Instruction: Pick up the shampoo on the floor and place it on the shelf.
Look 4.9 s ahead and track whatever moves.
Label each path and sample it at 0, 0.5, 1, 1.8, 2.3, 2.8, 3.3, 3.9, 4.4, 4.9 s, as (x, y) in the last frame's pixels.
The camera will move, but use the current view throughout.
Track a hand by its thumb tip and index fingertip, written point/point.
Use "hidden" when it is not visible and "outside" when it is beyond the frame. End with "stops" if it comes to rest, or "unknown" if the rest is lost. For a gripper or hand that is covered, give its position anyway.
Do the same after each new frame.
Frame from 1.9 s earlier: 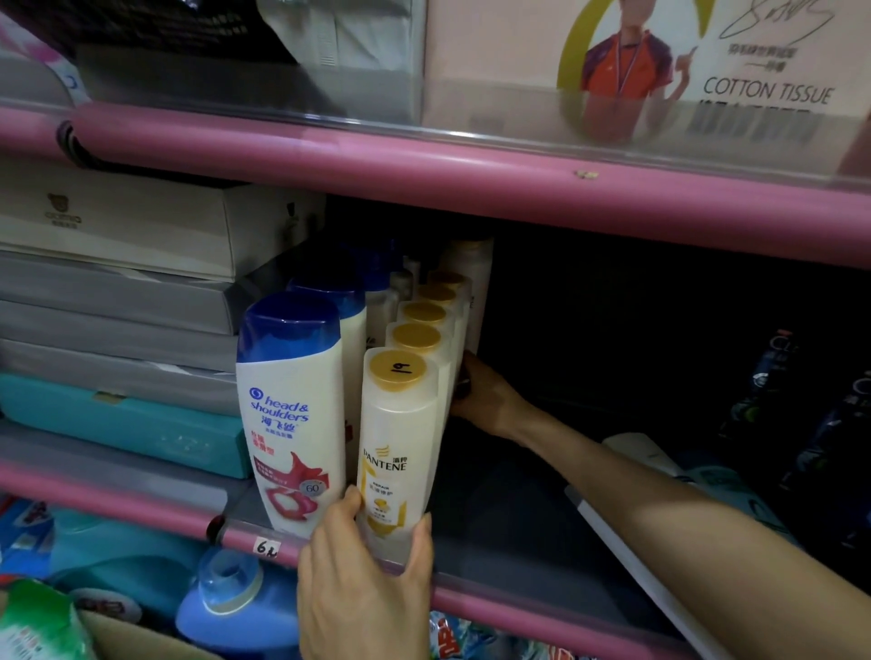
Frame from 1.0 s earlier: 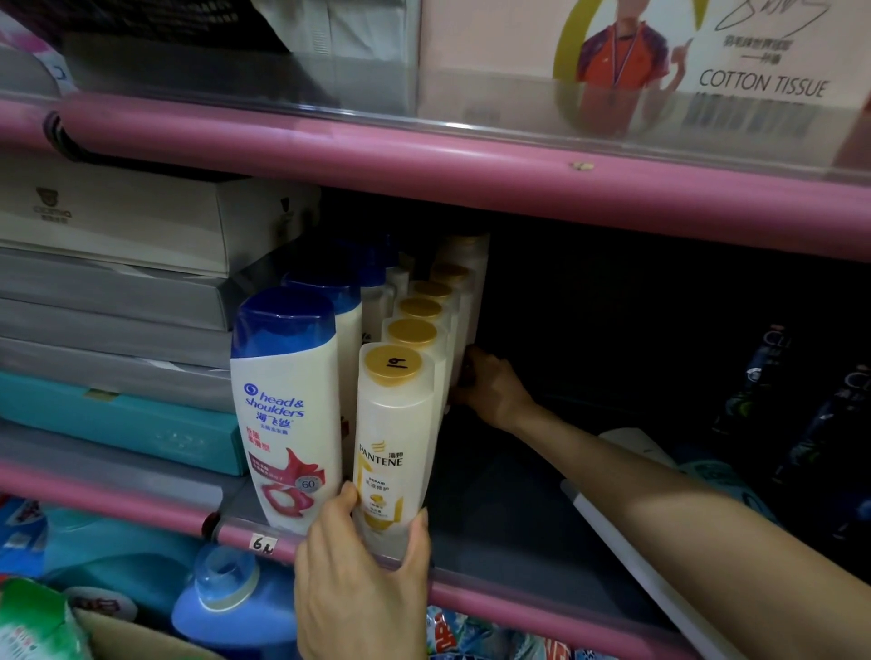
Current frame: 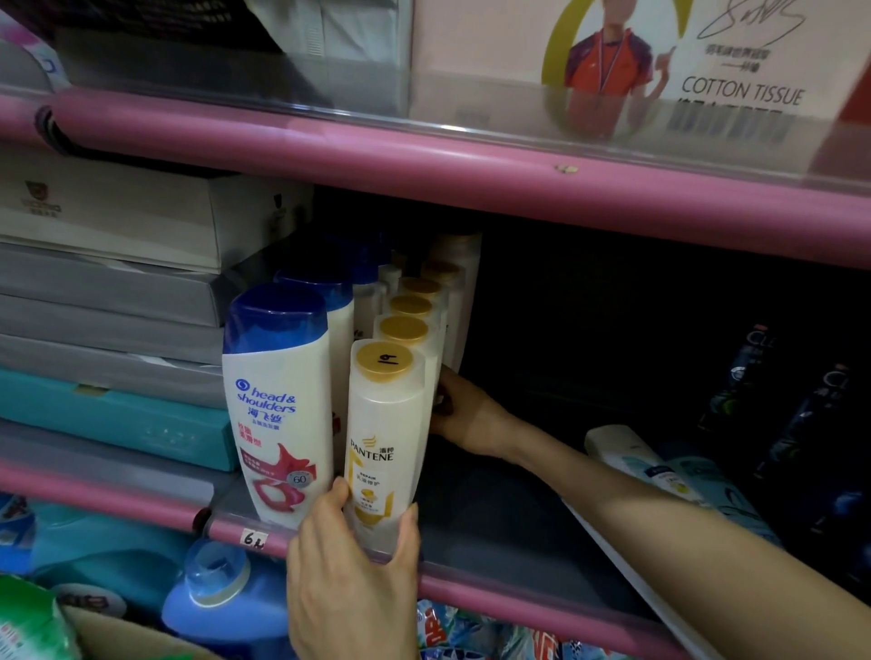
small white Pantene bottle with teal label: (589, 493) (589, 493) (589, 493) (589, 493) (589, 493) (589, 493) (589, 493) (589, 493) (696, 621) (657, 535)
left hand: (427, 531)/(358, 492) (428, 537)/(364, 494) (429, 538)/(364, 492) (427, 533)/(363, 493) (427, 530)/(364, 492) (425, 522)/(360, 488) (422, 513)/(355, 484) (432, 514)/(366, 488) (586, 628)/(554, 575) (610, 575)/(575, 557)
right hand: (401, 418)/(406, 365) (415, 415)/(425, 389) (418, 416)/(438, 383) (404, 449)/(398, 408) (415, 460)/(427, 413) (387, 480)/(393, 432) (409, 476)/(410, 435) (405, 475)/(412, 432) (581, 544)/(617, 494) (552, 434)/(568, 432)

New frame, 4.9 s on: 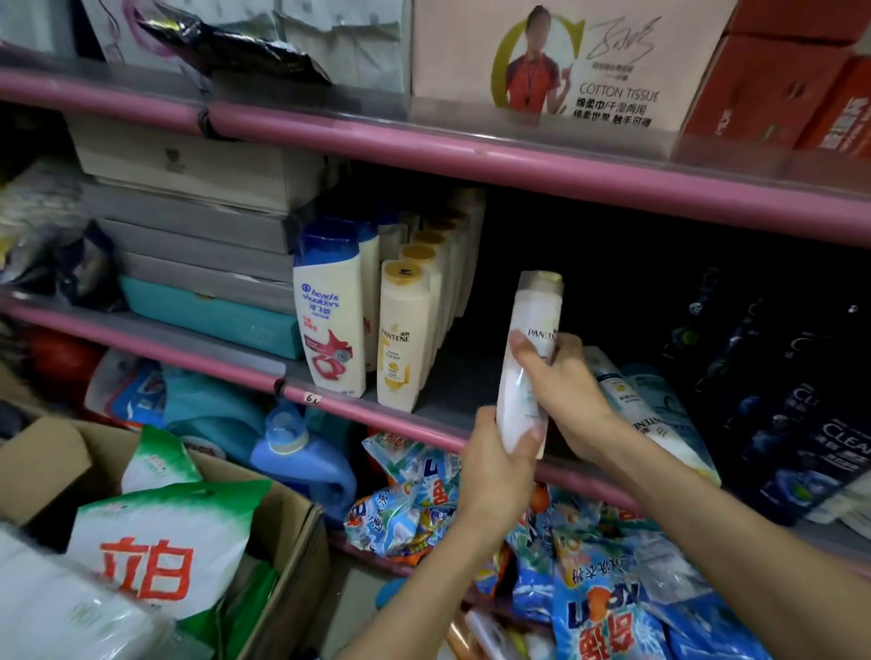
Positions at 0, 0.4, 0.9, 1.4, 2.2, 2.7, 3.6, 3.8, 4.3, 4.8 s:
small white Pantene bottle with teal label: (528, 361) (479, 343) (460, 351) (459, 347) (455, 337) stops
left hand: (538, 423)/(520, 414) (474, 415)/(449, 397) (444, 397)/(428, 396) (438, 398)/(421, 399) outside outside outside outside outside outside
right hand: (512, 333)/(530, 338) (448, 351)/(493, 313) (432, 386)/(467, 356) (434, 388)/(462, 359) (461, 628)/(461, 600) outside outside outside outside outside

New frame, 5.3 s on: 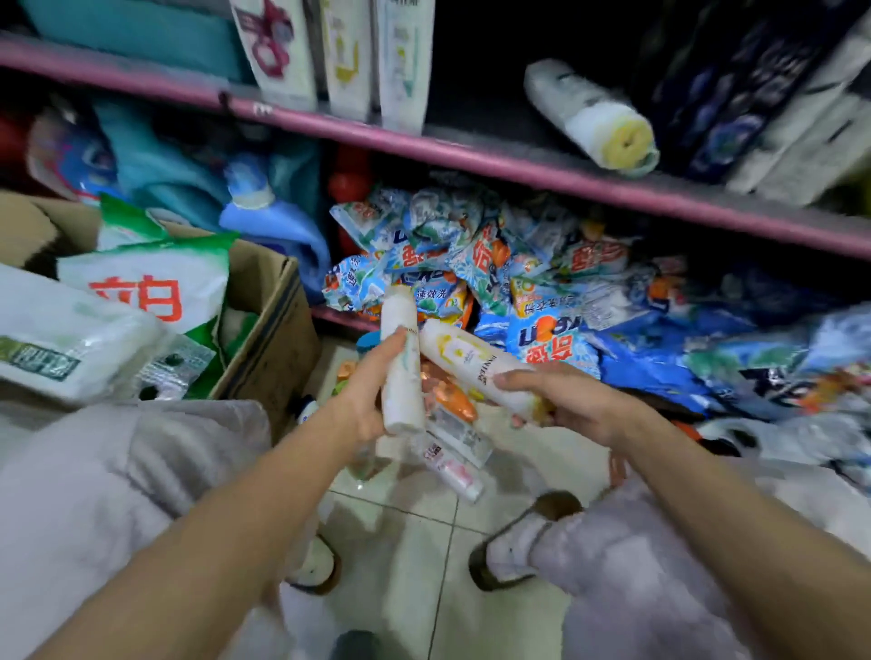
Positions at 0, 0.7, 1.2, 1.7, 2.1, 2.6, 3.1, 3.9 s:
small white Pantene bottle with teal label: (400, 361) (393, 289) (394, 275) (382, 168) (359, 135) (403, 148) (416, 172) outside
small white Pantene bottle with yellow label: (480, 367) (525, 325) (531, 303) outside (567, 44) outside stops
left hand: (408, 331)/(428, 359) (436, 288)/(419, 282) (434, 275)/(419, 271) (423, 135)/(437, 153) (411, 97)/(424, 127) (459, 129)/(460, 153) (470, 163)/(472, 178) (429, 154)/(417, 148)
right hand: (490, 384)/(487, 388) (593, 281)/(535, 305) (611, 278)/(562, 295) outside outside outside/(405, 33) (448, 14)/(439, 51) outside

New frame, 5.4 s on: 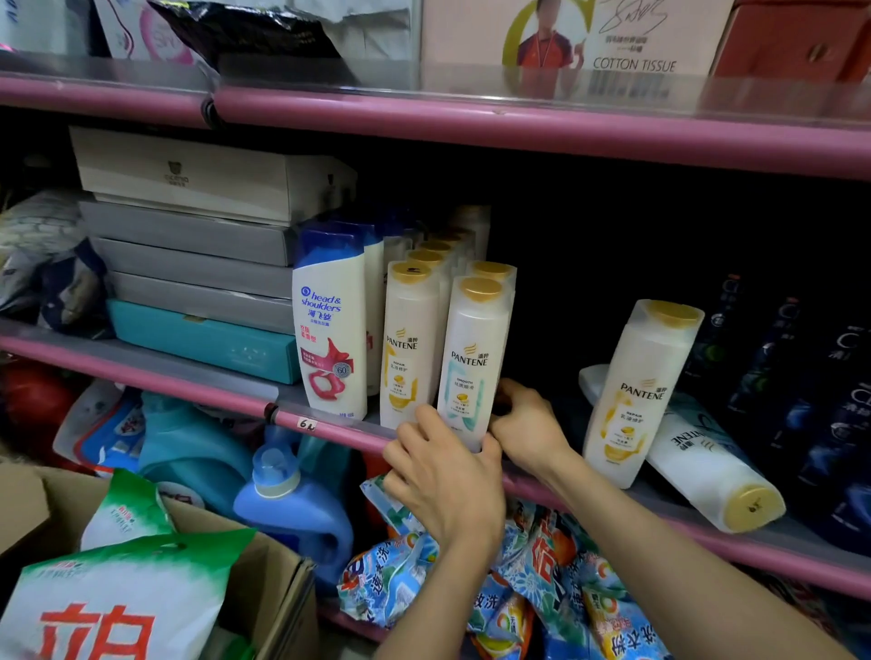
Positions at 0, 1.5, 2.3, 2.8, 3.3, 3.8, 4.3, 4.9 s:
small white Pantene bottle with teal label: (495, 327) (490, 273) stops
small white Pantene bottle with yellow label: (640, 395) (538, 343) (507, 322) (506, 322) (504, 264) stops
large white Pantene bottle with gold cap: (694, 456) (694, 456) (694, 456) (694, 456) (645, 427) (718, 391) (651, 378) (656, 372)
left hand: (484, 431)/(436, 422) (485, 432)/(430, 419) (489, 428)/(438, 414) (492, 426)/(433, 403) (670, 548)/(636, 493) (740, 502)/(674, 385) (710, 418)/(653, 365) (672, 421)/(617, 366)
right hand: (473, 412)/(474, 385) (508, 383)/(530, 365) (486, 386)/(487, 375) (485, 396)/(496, 370) (686, 509)/(677, 421) (814, 372)/(757, 405) (738, 275)/(701, 299) (644, 403)/(655, 379)

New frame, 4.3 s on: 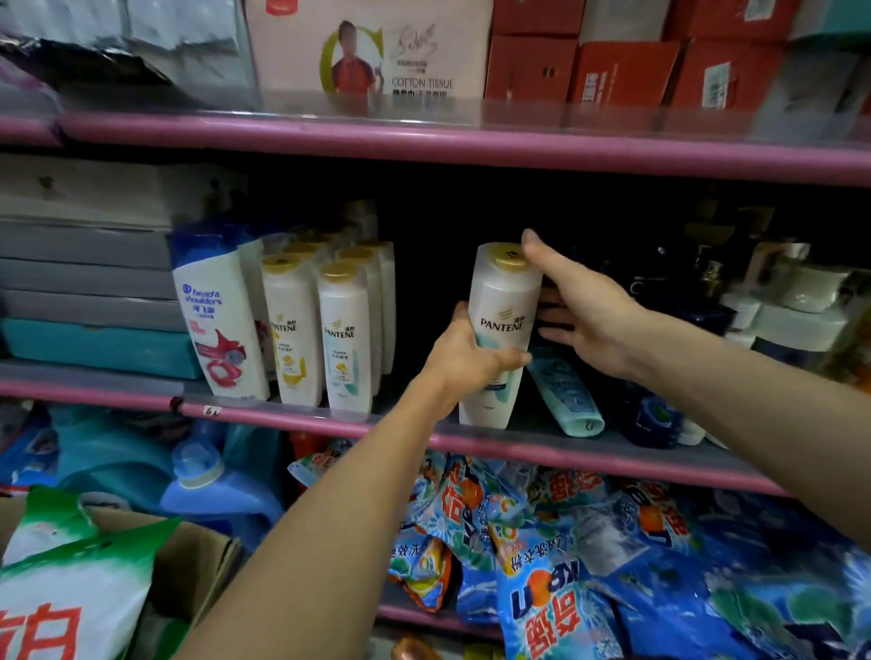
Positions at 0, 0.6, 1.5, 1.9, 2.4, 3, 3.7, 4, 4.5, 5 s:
large white Pantene bottle with gold cap: (498, 333) (496, 328) (414, 277) (402, 272) (404, 272) (404, 272) (405, 272) (405, 273) hidden hidden
left hand: (530, 358)/(496, 322) (508, 365)/(471, 327) (383, 400)/(324, 372) (384, 407)/(331, 387) (378, 397)/(326, 382) (375, 395)/(326, 382) (378, 397)/(326, 378) (377, 397)/(326, 380) (343, 468)/(333, 451) outside
right hand: (512, 243)/(510, 265) (481, 353)/(497, 333) (394, 343)/(411, 320) (390, 336)/(401, 315) (409, 361)/(415, 330) (379, 357)/(382, 336) (386, 338)/(399, 319) (386, 341)/(399, 319) (408, 374)/(402, 352) outside

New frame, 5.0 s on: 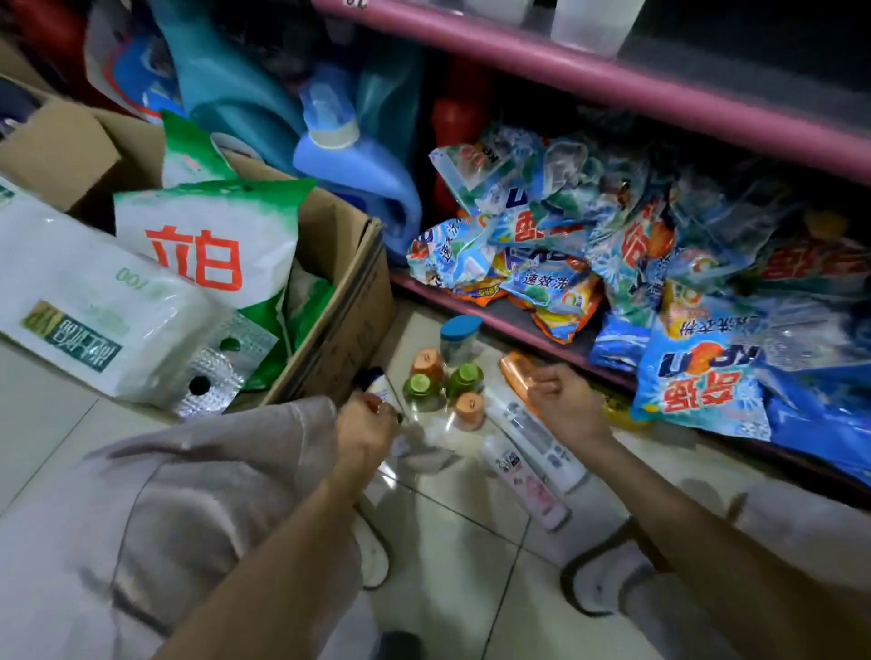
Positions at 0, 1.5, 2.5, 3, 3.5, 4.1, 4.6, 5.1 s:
white Pantene conditioner tube: (422, 459) (452, 555) (638, 235) (780, 266) outside outside outside outside
tall white bottle with green lime picture: (533, 438) (649, 497) outside stops
left hand: (385, 405)/(379, 407) (470, 560)/(479, 546) (668, 266)/(670, 286) outside unknown
right hand: (531, 393)/(529, 380) (671, 551)/(571, 531) outside (753, 417)/outside outside outside outside outside

